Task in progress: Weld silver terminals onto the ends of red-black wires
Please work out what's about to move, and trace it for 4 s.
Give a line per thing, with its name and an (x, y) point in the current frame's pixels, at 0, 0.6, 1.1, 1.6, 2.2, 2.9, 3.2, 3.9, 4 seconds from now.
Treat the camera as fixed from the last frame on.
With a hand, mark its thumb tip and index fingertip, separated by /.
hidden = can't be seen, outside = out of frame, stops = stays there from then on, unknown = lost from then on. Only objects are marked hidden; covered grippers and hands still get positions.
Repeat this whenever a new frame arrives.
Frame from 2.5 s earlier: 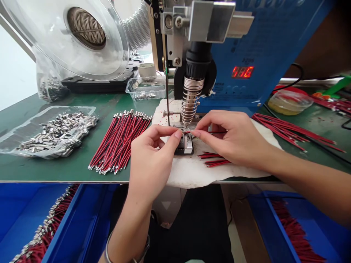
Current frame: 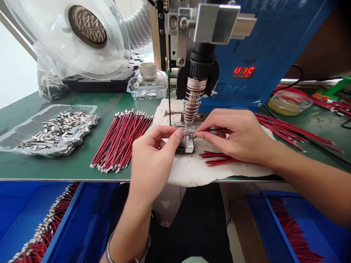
red-black wire: (214, 131) (214, 132) (214, 132) (214, 132) (214, 131) (214, 131) (215, 136) (137, 143) (132, 147)
silver terminal: (185, 133) (186, 133) (185, 133) (185, 133) (185, 133) (186, 133) (188, 135) (129, 98) (138, 106)
left hand: (184, 129)/(182, 135) (183, 134)/(182, 137) (179, 124)/(177, 136) (175, 126)/(176, 143) (176, 125)/(177, 145) (175, 125)/(176, 147) (177, 129)/(179, 152) (137, 132)/(131, 153) (135, 131)/(125, 150)
right hand: (199, 134)/(201, 138) (199, 132)/(195, 136) (200, 132)/(195, 136) (200, 132)/(194, 136) (201, 133)/(196, 137) (204, 132)/(199, 138) (203, 139)/(207, 144) (207, 154)/(222, 158) (208, 153)/(212, 157)

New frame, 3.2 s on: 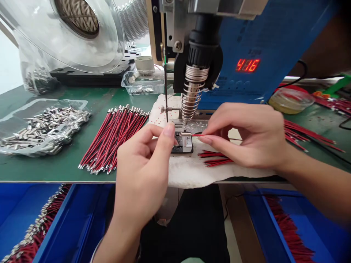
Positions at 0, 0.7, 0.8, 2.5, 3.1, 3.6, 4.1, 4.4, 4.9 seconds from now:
red-black wire: (215, 136) (129, 142) (124, 146) hidden hidden hidden hidden hidden hidden
silver terminal: (186, 134) (119, 92) (131, 101) hidden hidden hidden hidden hidden hidden
left hand: (173, 128)/(176, 153) (129, 130)/(122, 154) (128, 129)/(116, 150) unknown
right hand: (202, 139)/(207, 144) (206, 154)/(222, 158) (207, 154)/(211, 157) (196, 131)/(194, 132) (194, 132)/(195, 135) stops

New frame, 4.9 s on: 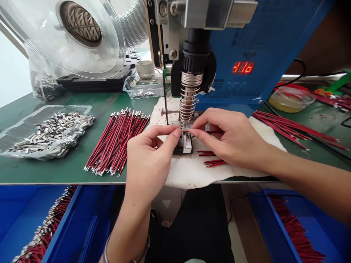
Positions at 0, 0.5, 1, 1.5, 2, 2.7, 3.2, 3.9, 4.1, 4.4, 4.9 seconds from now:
left hand: (182, 131)/(180, 132) (181, 130)/(181, 132) (181, 130)/(180, 132) (181, 131)/(180, 132) (181, 131)/(179, 132) (181, 129)/(180, 134) (181, 129)/(178, 134) (175, 126)/(173, 153) stops

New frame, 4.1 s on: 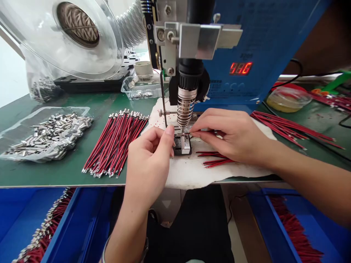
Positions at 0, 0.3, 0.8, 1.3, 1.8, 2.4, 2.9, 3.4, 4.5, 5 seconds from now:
red-black wire: (211, 131) (210, 132) (210, 133) (211, 132) (214, 142) (113, 142) (117, 146) hidden hidden hidden
silver terminal: (182, 134) (182, 134) (182, 134) (183, 135) (182, 132) (73, 80) hidden hidden hidden hidden
red-black wire: hidden hidden hidden hidden hidden hidden hidden (216, 146) (206, 132) (206, 132)
left hand: (172, 128)/(170, 154) (172, 129)/(170, 155) (172, 129)/(171, 155) (172, 129)/(170, 155) (180, 143)/(183, 161) (130, 145)/(131, 157) (128, 131)/(115, 151) (95, 121)/(86, 134) unknown
right hand: (197, 132)/(192, 139) (198, 132)/(192, 139) (196, 134)/(191, 137) (197, 134)/(195, 139) (195, 141)/(204, 147) (204, 151)/(209, 152) (208, 155)/(208, 155) (207, 149)/(207, 152) (195, 131)/(190, 134) (191, 134)/(192, 135)

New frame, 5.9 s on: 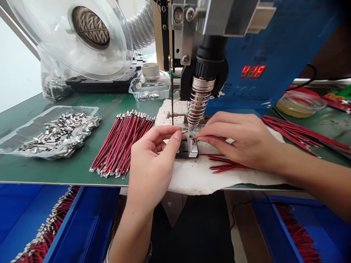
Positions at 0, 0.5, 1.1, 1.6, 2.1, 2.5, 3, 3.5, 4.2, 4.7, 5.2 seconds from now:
red-black wire: (217, 139) (218, 139) (222, 137) (219, 142) (218, 143) (219, 144) (220, 144) (220, 144) (221, 147) stops
right hand: (205, 137)/(198, 141) (208, 137)/(199, 142) (210, 138)/(204, 144) (205, 144)/(201, 149) (204, 146)/(201, 150) (206, 146)/(203, 147) (207, 145)/(204, 148) (207, 148)/(204, 150) stops

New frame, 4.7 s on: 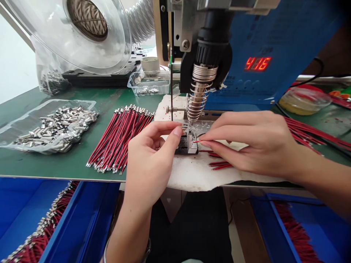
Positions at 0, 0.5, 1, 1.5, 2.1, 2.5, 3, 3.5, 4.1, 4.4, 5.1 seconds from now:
red-black wire: (222, 142) (221, 143) (223, 146) (223, 146) (221, 141) (221, 140) (221, 140) (221, 131) stops
silver terminal: (184, 127) (184, 127) (185, 128) (184, 128) (184, 128) (185, 130) (189, 137) (187, 128) stops
left hand: (182, 128)/(181, 129) (183, 129)/(182, 129) (183, 130)/(182, 129) (182, 129)/(182, 129) (182, 130)/(183, 128) (184, 131)/(183, 134) (187, 136)/(186, 140) (185, 128)/(184, 130) stops
right hand: (207, 142)/(205, 146) (207, 143)/(204, 148) (208, 146)/(208, 150) (209, 146)/(209, 150) (205, 145)/(203, 148) (206, 144)/(202, 148) (204, 143)/(204, 150) (203, 131)/(201, 136) (200, 131)/(200, 137) stops

